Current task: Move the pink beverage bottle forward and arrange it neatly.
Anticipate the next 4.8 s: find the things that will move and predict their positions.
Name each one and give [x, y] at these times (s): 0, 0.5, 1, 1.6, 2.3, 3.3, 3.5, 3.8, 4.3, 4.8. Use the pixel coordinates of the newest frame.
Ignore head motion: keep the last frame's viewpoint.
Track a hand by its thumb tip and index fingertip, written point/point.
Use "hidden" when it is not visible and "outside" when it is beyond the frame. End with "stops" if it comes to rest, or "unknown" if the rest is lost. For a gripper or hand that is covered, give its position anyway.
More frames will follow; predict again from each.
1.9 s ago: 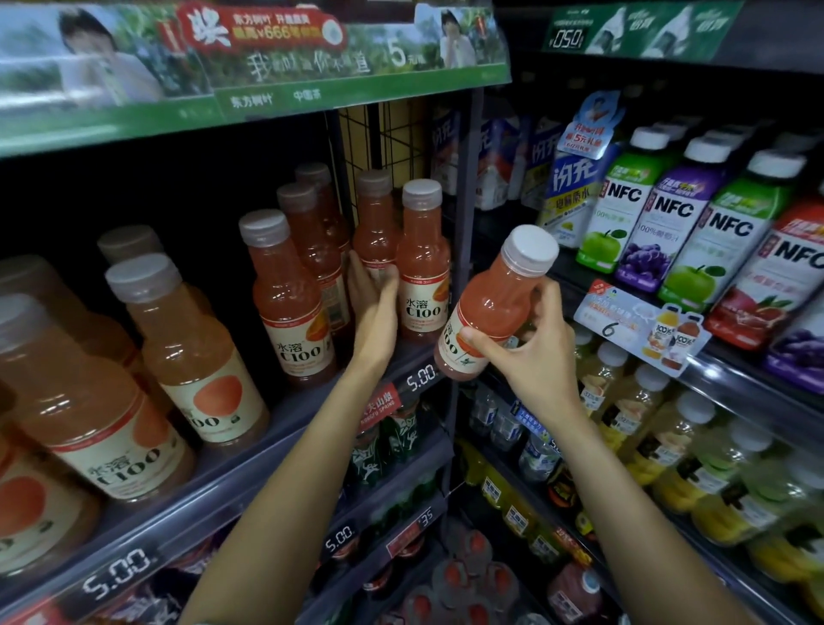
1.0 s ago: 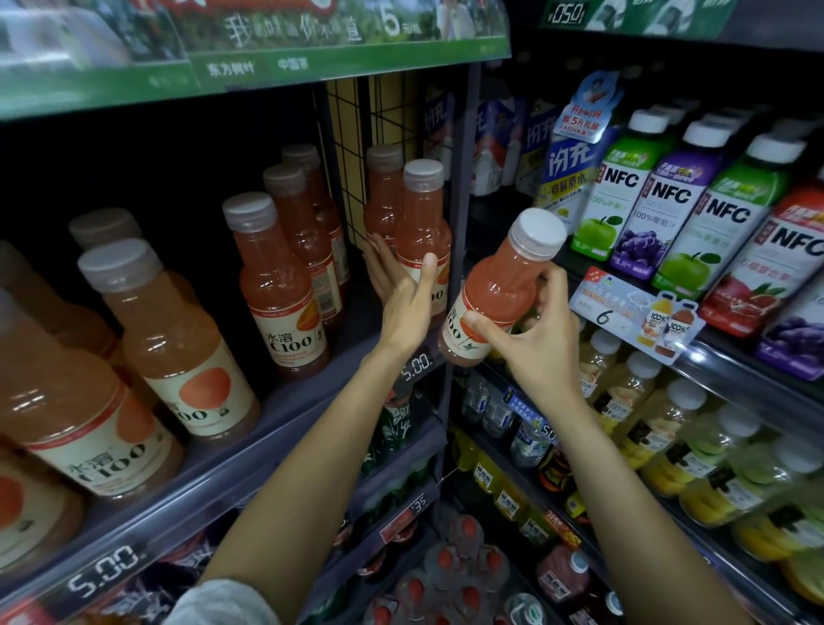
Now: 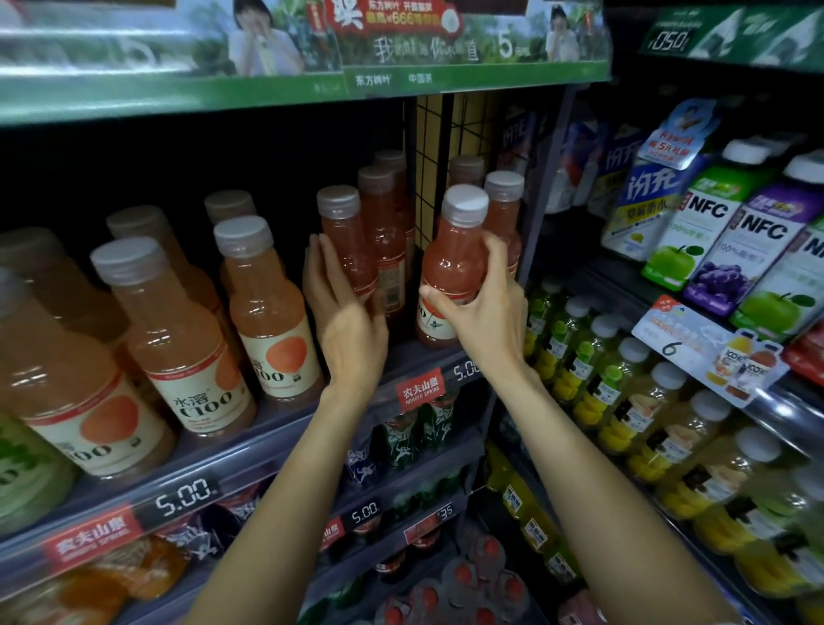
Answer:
red-pink C100 bottle: [453, 267] [500, 255] [502, 272] [522, 275] [514, 276] [508, 272] [500, 268] [460, 258] [430, 269] [432, 270]
red-pink C100 bottle: [349, 258] [344, 266] [318, 265] stops
red-pink C100 bottle: [385, 238] [382, 223] [335, 221] [328, 221] stops
red-pink C100 bottle: [400, 206] [400, 206] [400, 206] [397, 211] [410, 240] [415, 245] [413, 243] [403, 240] [395, 235] [397, 236]
left hand: [374, 296]/[320, 237] [402, 308]/[404, 280] [372, 309]/[380, 267] [421, 254]/[360, 215] [436, 259]/[374, 209] [422, 257]/[385, 208] [438, 259]/[382, 216] [411, 255]/[376, 223] [386, 244]/[369, 222] [396, 239]/[377, 225]
right hand: [422, 284]/[478, 235] [465, 272]/[533, 231] [467, 287]/[530, 245] [488, 291]/[553, 246] [482, 290]/[542, 247] [475, 286]/[537, 244] [468, 283]/[528, 239] [429, 274]/[485, 225] [419, 283]/[437, 226] [420, 245]/[445, 211]

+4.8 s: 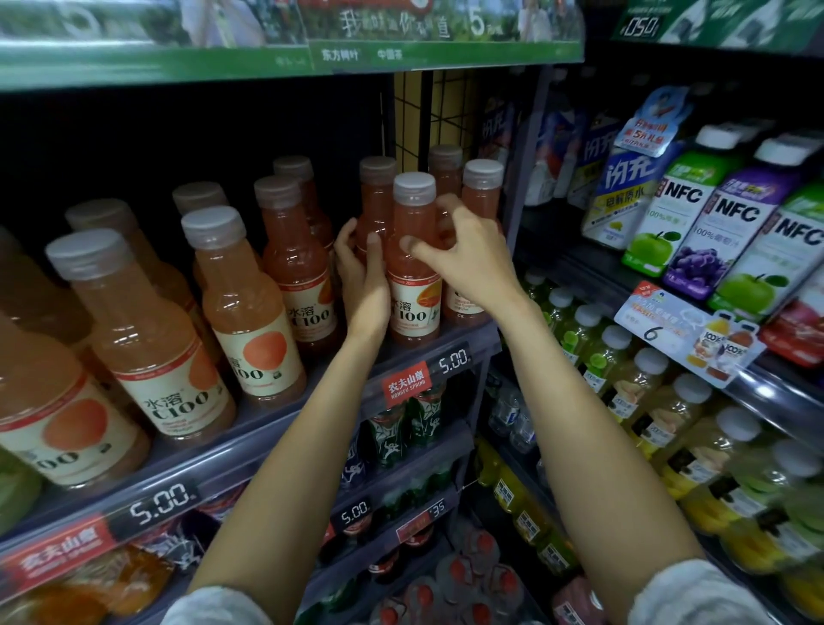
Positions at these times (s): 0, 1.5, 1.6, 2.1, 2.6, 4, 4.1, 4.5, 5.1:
red-pink C100 bottle: [299, 267] [336, 274] [363, 286] [452, 288] [447, 278] [342, 277] [343, 277] [341, 278] [348, 277]
red-pink C100 bottle: [309, 213] [309, 213] [309, 213] [301, 216] [316, 236] [303, 228] stops
left hand: [376, 230]/[357, 217] [286, 318]/[266, 279] [316, 303]/[300, 266] [338, 233]/[293, 212] [340, 265]/[286, 206] [308, 254]/[286, 233] [309, 257]/[288, 235] [301, 284]/[303, 257] [304, 260]/[284, 244]
right hand: [400, 235]/[426, 200] [312, 295]/[357, 249] [335, 309]/[386, 268] [437, 306]/[483, 265] [432, 291]/[477, 255] [335, 286]/[350, 225] [336, 285]/[353, 224] [426, 273]/[423, 245] [460, 274]/[516, 227]

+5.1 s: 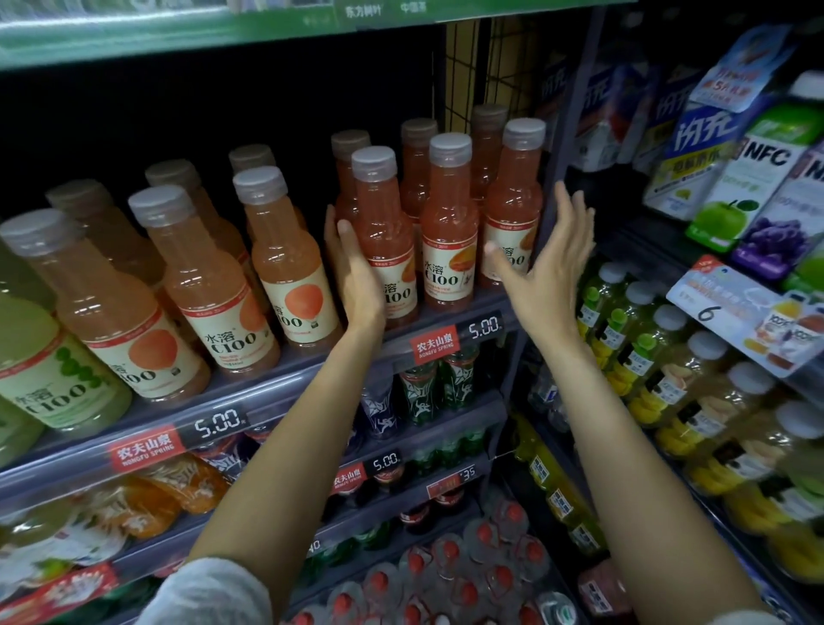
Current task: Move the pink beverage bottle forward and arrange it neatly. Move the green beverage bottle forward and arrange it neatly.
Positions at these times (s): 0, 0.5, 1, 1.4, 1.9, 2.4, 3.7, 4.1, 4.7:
red-pink C100 bottle: [449, 223] [460, 220] [472, 219] stops
red-pink C100 bottle: [384, 238] [405, 233] [416, 235] stops
red-pink C100 bottle: [349, 191] [373, 187] [387, 194] [387, 194] [387, 194] [387, 194] [387, 194] [387, 194] hidden
red-pink C100 bottle: [416, 183] [432, 174] [436, 142] [436, 142] [436, 142] [436, 142] [436, 142] [436, 142] hidden
peach-pink C100 bottle: [209, 283] [209, 283] [209, 283] [209, 283] [209, 283] [209, 283] [228, 279] stops
peach-pink C100 bottle: [111, 312] [111, 312] [111, 312] [111, 312] [111, 312] [107, 316] [169, 299] stops
peach-pink C100 bottle: [252, 164] [252, 164] [252, 164] [252, 164] [252, 164] [252, 164] [263, 201] [251, 169] [251, 169]
peach-pink C100 bottle: [206, 219] [206, 219] [206, 219] [206, 219] [206, 219] [206, 219] [194, 215] [177, 189] [177, 189]
peach-pink C100 bottle: [116, 238] [116, 238] [116, 238] [116, 238] [116, 238] [69, 241] [115, 234] [122, 244] [122, 244]
left hand: [341, 219]/[326, 205] [362, 213]/[350, 198] [364, 218]/[348, 215] [281, 353]/[289, 317] [140, 303]/outside [31, 298]/[60, 252] [71, 279]/[100, 240] [98, 311]/[88, 281] outside
right hand: [491, 239]/[556, 192] [543, 233]/[562, 183] [523, 244]/[558, 187] [417, 327]/[400, 301] [290, 309]/[297, 260] [288, 292]/[331, 238] [277, 281]/[315, 222] [257, 320]/[291, 249] outside

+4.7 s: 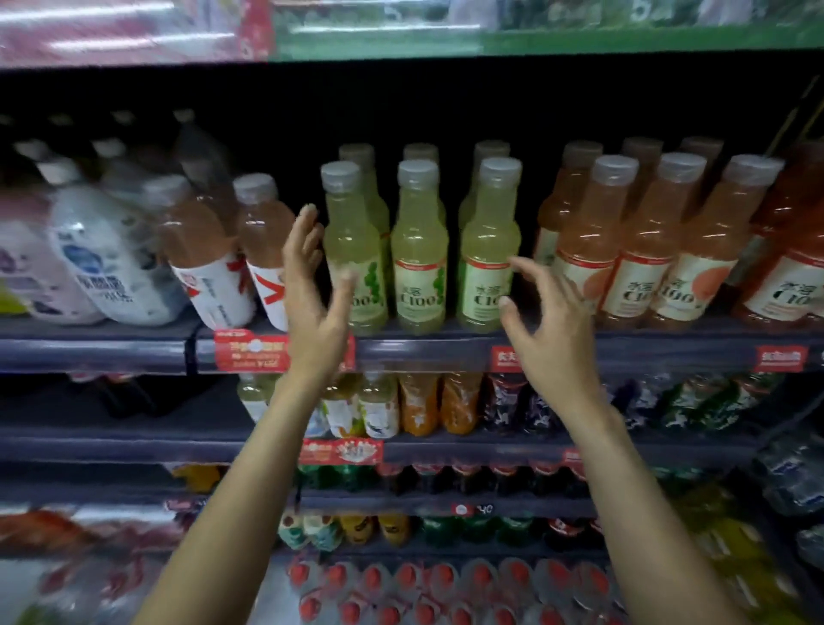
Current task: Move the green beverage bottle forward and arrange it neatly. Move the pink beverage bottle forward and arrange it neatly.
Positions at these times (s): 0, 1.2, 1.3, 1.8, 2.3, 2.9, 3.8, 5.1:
green C100 bottle: [489, 245] [485, 244] [488, 245] [499, 245] [506, 242] stops
green C100 bottle: [418, 246] [419, 244] [421, 245] [442, 244] [449, 243] stops
green C100 bottle: [353, 247] [364, 245] [367, 246] [388, 246] [396, 246] stops
green C100 bottle: [479, 191] [485, 190] [487, 190] [496, 187] [503, 186] [511, 158] stops
green C100 bottle: [420, 155] [411, 188] [412, 188] [431, 185] [439, 184] [445, 163] stops
green C100 bottle: [368, 196] [349, 188] [353, 187] [374, 186] [386, 183] [390, 201] stops
pink drink bottle with white label: [203, 255] [203, 255] [203, 255] [203, 255] [203, 255] [203, 255] [213, 248] [236, 248]
pink drink bottle with white label: [219, 206] [219, 206] [219, 206] [219, 206] [219, 206] [219, 206] [181, 179] [206, 187]
left hand: [348, 265]/[316, 219] [387, 255]/[346, 198] [389, 254]/[352, 201] [404, 255]/[375, 211] [411, 251]/[371, 199] [182, 267]/[139, 226] [206, 241]/[180, 187] [219, 237]/[198, 189]
right hand: [504, 297]/[509, 258] [460, 267]/[511, 221] [465, 267]/[514, 221] [482, 268]/[522, 220] [491, 270]/[535, 225] [294, 280]/[309, 236] [244, 256]/[284, 208] [263, 262]/[311, 212]

